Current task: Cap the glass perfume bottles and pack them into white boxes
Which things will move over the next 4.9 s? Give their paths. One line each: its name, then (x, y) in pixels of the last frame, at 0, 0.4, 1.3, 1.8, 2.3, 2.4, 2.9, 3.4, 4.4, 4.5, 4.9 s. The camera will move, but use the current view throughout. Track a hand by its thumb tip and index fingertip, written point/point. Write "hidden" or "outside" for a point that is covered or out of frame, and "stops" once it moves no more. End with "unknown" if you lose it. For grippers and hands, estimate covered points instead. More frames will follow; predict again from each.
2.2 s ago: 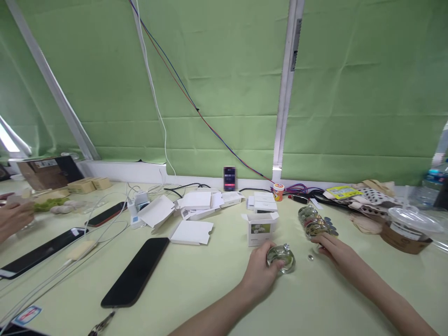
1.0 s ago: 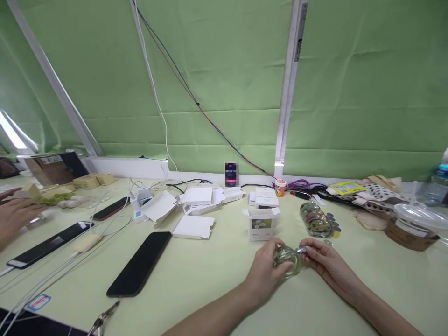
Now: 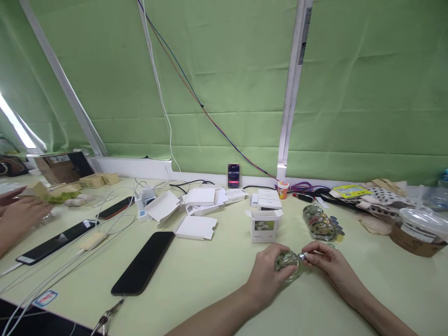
right hand: (305, 253)/(304, 253) (304, 255)/(305, 263) (304, 254)/(304, 259) (304, 259)/(300, 258) (306, 259)/(299, 262) (306, 259)/(299, 263) (307, 253)/(296, 246) (308, 257)/(305, 258) (307, 256)/(304, 263) (307, 256)/(304, 263) (309, 258)/(302, 253)

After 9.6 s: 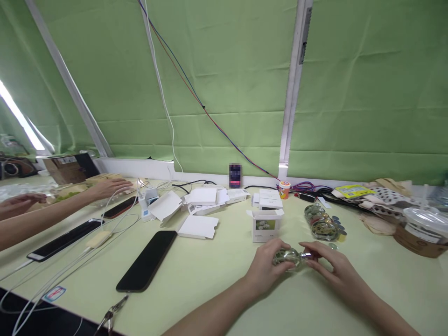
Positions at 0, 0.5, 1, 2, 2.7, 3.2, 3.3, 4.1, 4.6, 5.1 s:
shiny silver perfume cap: (333, 245) (333, 245) (333, 245) (331, 245) (321, 242) (315, 246) (312, 248) (305, 256) (304, 251) (298, 253)
left hand: (296, 267)/(293, 252) (296, 267)/(293, 252) (298, 271)/(296, 255) (295, 264)/(290, 251) (295, 265)/(291, 252) (295, 265)/(290, 252) (294, 264)/(290, 252) (292, 267)/(291, 254) (292, 261)/(285, 249) (267, 236)/(255, 221)
right hand: (308, 259)/(300, 247) (309, 257)/(300, 249) (309, 254)/(302, 251) (323, 243)/(323, 243) (320, 237)/(312, 229) (315, 243)/(310, 239) (313, 244)/(309, 242) (307, 257)/(300, 253) (301, 259)/(294, 237) (305, 260)/(289, 242)

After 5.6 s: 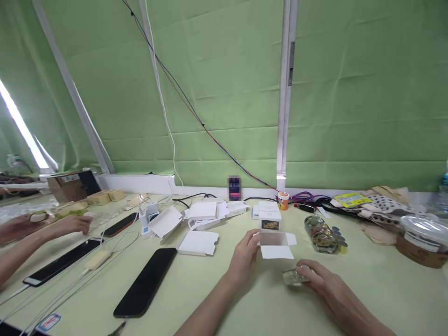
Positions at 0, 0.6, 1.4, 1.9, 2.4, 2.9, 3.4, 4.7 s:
round glass perfume bottle: (295, 277) (306, 269) (314, 259) stops
shiny silver perfume cap: (304, 263) (307, 258) (317, 245) stops
white perfume box with flower picture: (274, 245) (270, 246) (267, 228) stops
plain white cardboard box insert: (198, 243) (198, 243) (203, 244) (261, 269) (270, 276) (273, 265) (275, 276) (278, 270)
left hand: (254, 248)/(266, 238) (260, 248)/(253, 222) (195, 262)/(213, 236) (257, 272)/(274, 250) (261, 260)/(269, 256) (270, 263)/(262, 244) (263, 254)/(268, 256) (290, 310)/(282, 252)
right hand: (311, 283)/(295, 269) (317, 267)/(303, 247) (309, 307)/(297, 293) (283, 288)/(277, 286) (278, 312)/(275, 278) (290, 303)/(283, 275) (291, 294)/(283, 254) (294, 293)/(278, 269)

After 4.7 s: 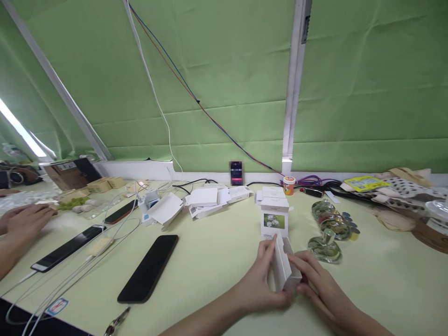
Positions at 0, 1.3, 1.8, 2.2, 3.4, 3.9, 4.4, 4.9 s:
white perfume box with flower picture: (274, 223) (274, 223) (274, 223) (274, 223) (283, 247) (292, 264) stops
plain white cardboard box insert: (286, 266) (290, 263) (291, 266) (291, 262) (350, 242) (306, 250) (306, 251) (301, 251)
left hand: (296, 302)/(287, 241) (280, 282)/(285, 255) (277, 268)/(284, 247) (280, 273)/(285, 260) (262, 250)/(269, 228) (265, 254)/(278, 245) (268, 259)/(276, 248) (262, 262)/(280, 256)
right hand: (301, 285)/(284, 260) (302, 270)/(298, 277) (305, 282)/(291, 274) (311, 271)/(296, 257) (389, 262)/(371, 237) (336, 255)/(322, 250) (337, 256)/(324, 255) (332, 255)/(318, 249)

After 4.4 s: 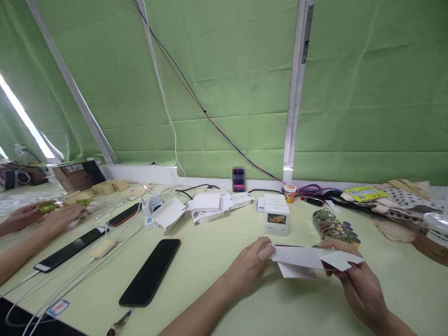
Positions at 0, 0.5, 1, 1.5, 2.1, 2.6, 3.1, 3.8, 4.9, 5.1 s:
round glass perfume bottle: (329, 256) (329, 256) (329, 256) (329, 256) (329, 256) (329, 256) (329, 256) (323, 254) (309, 262) (297, 266)
shiny silver perfume cap: (329, 242) (329, 242) (329, 242) (329, 242) (329, 242) (329, 242) (329, 242) (326, 238) (339, 260) (318, 266)
white perfume box with flower picture: (295, 268) (295, 271) (298, 268) (307, 279) (295, 268) (289, 256) (285, 259) (283, 260) (291, 269) (291, 269)
plain white cardboard box insert: (308, 258) (303, 258) (299, 256) (306, 266) (293, 256) (290, 246) (286, 248) (282, 249) (284, 265) (282, 265)
left hand: (270, 265)/(278, 255) (264, 268)/(281, 263) (270, 268)/(284, 255) (284, 283)/(292, 272) (273, 268)/(282, 244) (269, 235)/(282, 236) (274, 247)/(281, 243) (278, 253)/(271, 248) (296, 282)/(286, 259) (296, 281)/(287, 259)
right hand: (338, 263)/(325, 262) (333, 262)/(320, 255) (318, 267)/(312, 258) (316, 255)/(306, 247) (306, 264)/(294, 243) (299, 256)/(292, 235) (297, 254)/(287, 245) (333, 240)/(325, 227) (327, 260)/(324, 249) (312, 268)/(306, 254)

